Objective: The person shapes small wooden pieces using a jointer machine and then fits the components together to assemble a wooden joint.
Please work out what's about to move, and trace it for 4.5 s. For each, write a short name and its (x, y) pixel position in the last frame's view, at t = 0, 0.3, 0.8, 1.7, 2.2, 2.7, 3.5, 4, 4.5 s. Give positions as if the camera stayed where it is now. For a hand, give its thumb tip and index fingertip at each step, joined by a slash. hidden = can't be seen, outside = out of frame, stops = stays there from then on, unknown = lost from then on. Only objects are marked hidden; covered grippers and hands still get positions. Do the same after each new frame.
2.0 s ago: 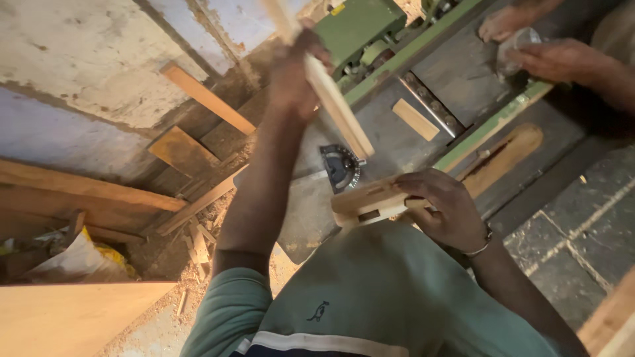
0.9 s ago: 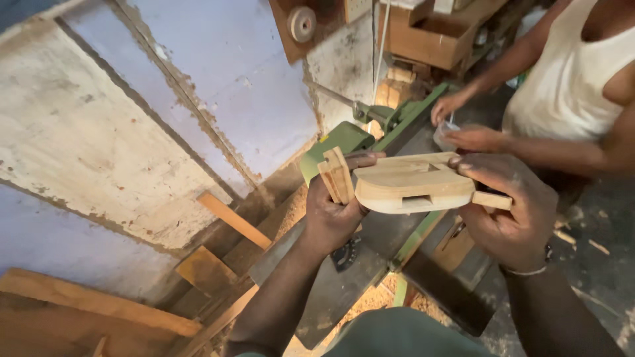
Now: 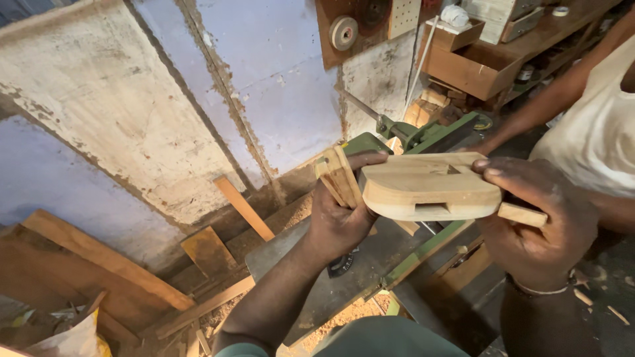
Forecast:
rounded wooden block with square mortise: (430, 186) (422, 180) (405, 170) (385, 156) (385, 146) (389, 152) (397, 151) (392, 148) (385, 158)
long grooved wooden stick: (339, 179) (333, 173) (323, 163) (315, 154) (318, 147) (327, 163) (331, 162) (318, 155) (319, 148)
short tapered wooden wedge: (521, 214) (511, 207) (483, 197) (449, 175) (449, 164) (459, 171) (467, 169) (471, 166) (454, 148)
left hand: (387, 189)/(379, 158) (385, 185)/(374, 151) (368, 175)/(361, 145) (354, 162)/(346, 135) (356, 151)/(348, 124) (357, 162)/(345, 129) (349, 163)/(341, 129) (342, 154)/(331, 123) (352, 165)/(339, 124)
right hand: (464, 192)/(496, 171) (454, 183)/(488, 164) (442, 175)/(464, 153) (417, 161)/(431, 139) (425, 146)/(431, 127) (429, 154)/(440, 134) (421, 158)/(441, 134) (433, 165)/(444, 137) (425, 159)/(426, 149)

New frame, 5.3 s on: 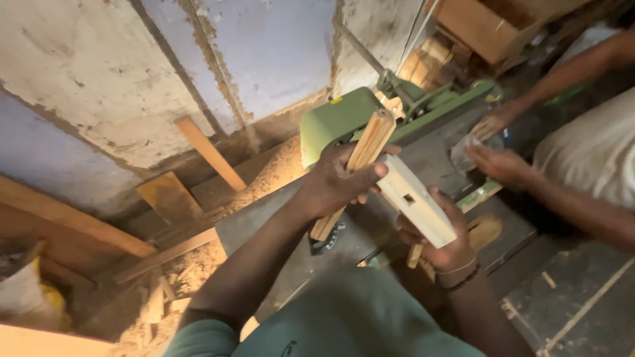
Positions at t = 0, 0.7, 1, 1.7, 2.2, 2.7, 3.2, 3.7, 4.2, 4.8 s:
rounded wooden block with square mortise: (415, 200) (393, 189) (376, 174) (402, 188) (403, 190) (409, 188) (410, 185) (410, 180) (400, 193) (376, 182)
long grooved wooden stick: (352, 177) (332, 189) (321, 192) (322, 159) (334, 212) (332, 236) (337, 237) (335, 231) (309, 159) (320, 184)
short tapered wooden wedge: (416, 254) (421, 230) (443, 202) (420, 239) (415, 245) (417, 242) (411, 240) (412, 236) (457, 203) (442, 194)
left hand: (385, 167)/(394, 153) (359, 175)/(358, 166) (345, 170)/(342, 163) (340, 145)/(341, 153) (346, 247)/(349, 223) (323, 317)/(352, 270) (333, 300)/(340, 291) (299, 316)/(340, 266) (347, 170)/(337, 149) (350, 171)/(351, 168)
right hand: (438, 190)/(412, 200) (447, 179)/(420, 182) (457, 173)/(440, 171) (437, 191)/(422, 189) (438, 198)/(428, 199) (446, 198)/(435, 190) (448, 197)/(435, 187) (447, 196)/(441, 182) (437, 203)/(438, 181) (481, 171)/(460, 167)

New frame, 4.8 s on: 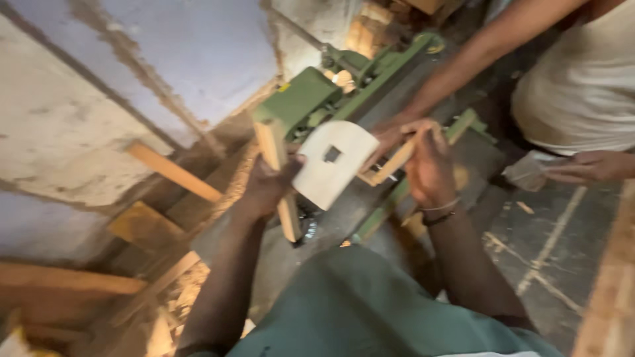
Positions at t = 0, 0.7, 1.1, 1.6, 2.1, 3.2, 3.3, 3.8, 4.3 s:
rounded wooden block with square mortise: (333, 163) (325, 134) (315, 131) (304, 136) (311, 142) (420, 193) (422, 190) (413, 175) (346, 139)
long grooved wooden stick: (279, 178) (281, 171) (269, 166) (263, 170) (252, 172) (310, 236) (311, 234) (313, 204) (220, 160)
short tapered wooden wedge: (399, 159) (381, 153) (372, 152) (369, 164) (376, 168) hidden hidden hidden hidden
left hand: (305, 158)/(306, 155) (292, 139)/(296, 133) (283, 140)/(286, 134) (275, 146)/(274, 136) (280, 157)/(274, 137) (391, 244)/(381, 195) (394, 240)/(384, 189) (398, 216)/(383, 160) (293, 151)/(288, 138)
right hand: (428, 127)/(410, 128) (406, 152)/(402, 143) (396, 157)/(391, 156) (385, 166)/(388, 159) (389, 170)/(394, 160) (382, 171)/(375, 150) (380, 177)/(372, 155) (372, 185)/(360, 170) (366, 173)/(360, 176)

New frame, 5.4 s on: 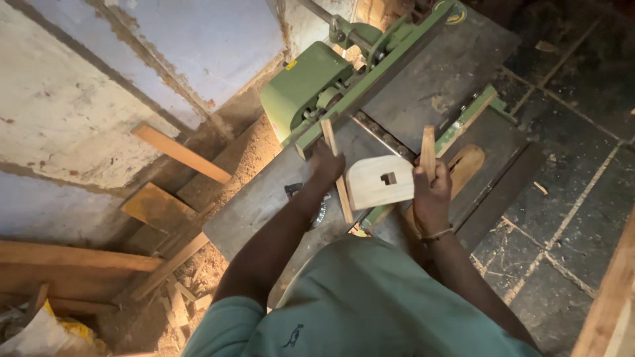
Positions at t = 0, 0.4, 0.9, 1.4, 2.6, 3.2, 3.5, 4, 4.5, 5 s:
rounded wooden block with square mortise: (381, 181) (383, 181) (375, 168) (370, 158) (537, 287) (531, 282) (532, 278) (528, 263) (531, 264) (512, 195)
long grooved wooden stick: (336, 172) (346, 182) stops
short tapered wooden wedge: (428, 154) (437, 152) (453, 151) (435, 199) hidden hidden hidden (520, 268) (521, 274) (486, 187)
left hand: (354, 143)/(326, 125) (377, 154)/(376, 148) (363, 172)/(374, 152) (360, 169)/(359, 131) (478, 295)/(511, 258) (481, 298)/(528, 284) (483, 292)/(540, 279) (482, 279)/(534, 260) (480, 281)/(523, 253) (457, 211)/(465, 157)
right hand: (417, 165)/(418, 163) (423, 165)/(424, 161) (447, 175)/(451, 165) (454, 210)/(452, 196) (465, 226)/(446, 193) (456, 224)/(441, 176) (441, 218)/(437, 169) (465, 187)/(456, 138) (490, 155)/(465, 103) (454, 208)/(457, 175)

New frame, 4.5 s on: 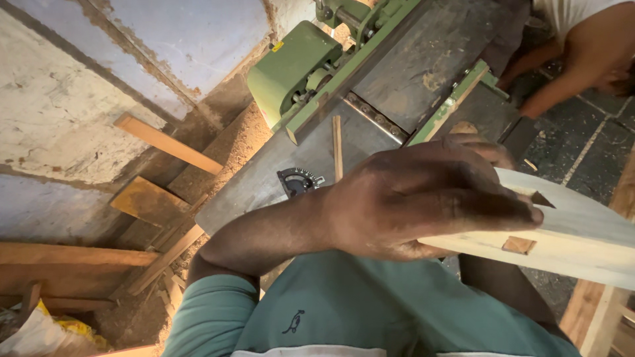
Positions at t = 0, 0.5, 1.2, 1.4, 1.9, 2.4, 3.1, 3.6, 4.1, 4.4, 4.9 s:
rounded wooden block with square mortise: (534, 228) (511, 161) (413, 125) (403, 144) (393, 163) (403, 166) (378, 153) (375, 151) (410, 182) (446, 204) (492, 242)
short tapered wooden wedge: (518, 245) (482, 160) (419, 177) (421, 184) (430, 195) (444, 203) (423, 186) (419, 177) (426, 211) (458, 231) (502, 272)
left hand: (481, 250)/(527, 215) (455, 182)/(463, 124) (387, 141)/(376, 109) (385, 152)/(374, 125) (376, 157)/(396, 128) (374, 135)/(402, 124) (350, 118)/(380, 119) (355, 123)/(353, 92) (412, 182)/(397, 135) (467, 241)/(454, 150) (493, 266)/(512, 192)
right hand: (485, 127)/(459, 74) (450, 182)/(452, 150) (449, 153)/(424, 118) (459, 163)/(413, 124) (462, 187)/(413, 138) (489, 186)/(420, 128) (462, 148)/(390, 119) (444, 142)/(386, 126) (439, 184)/(404, 161) (471, 202)/(432, 170) (566, 248)/(489, 200)

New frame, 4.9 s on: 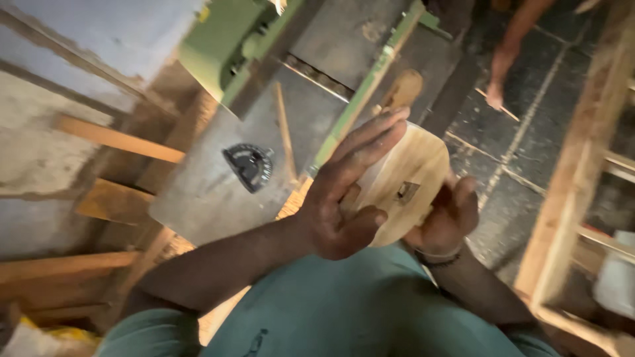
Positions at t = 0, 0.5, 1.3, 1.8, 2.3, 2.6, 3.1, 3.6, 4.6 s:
rounded wooden block with square mortise: (400, 186) (390, 180) (341, 163) (351, 148) (338, 138) (380, 154) (390, 155) (388, 166) (387, 178)
short tapered wooden wedge: (425, 213) (405, 207) (368, 195) (364, 184) (361, 158) (381, 176) (394, 178) (406, 180) hidden
left hand: (384, 209)/(391, 132) (376, 184)/(382, 153) (356, 198)/(349, 159) (359, 189)/(350, 135) (347, 159)/(331, 143) (379, 193)/(368, 174) (369, 211)/(364, 195) (343, 212)/(341, 205) (380, 172)/(378, 164)
right hand: (475, 180)/(411, 146) (383, 237)/(417, 148) (366, 173)/(343, 105) (370, 152)/(362, 95) (355, 126)/(343, 113) (383, 160)/(389, 137) (392, 162)/(395, 139) (387, 174)/(398, 152) (382, 185)/(388, 167)

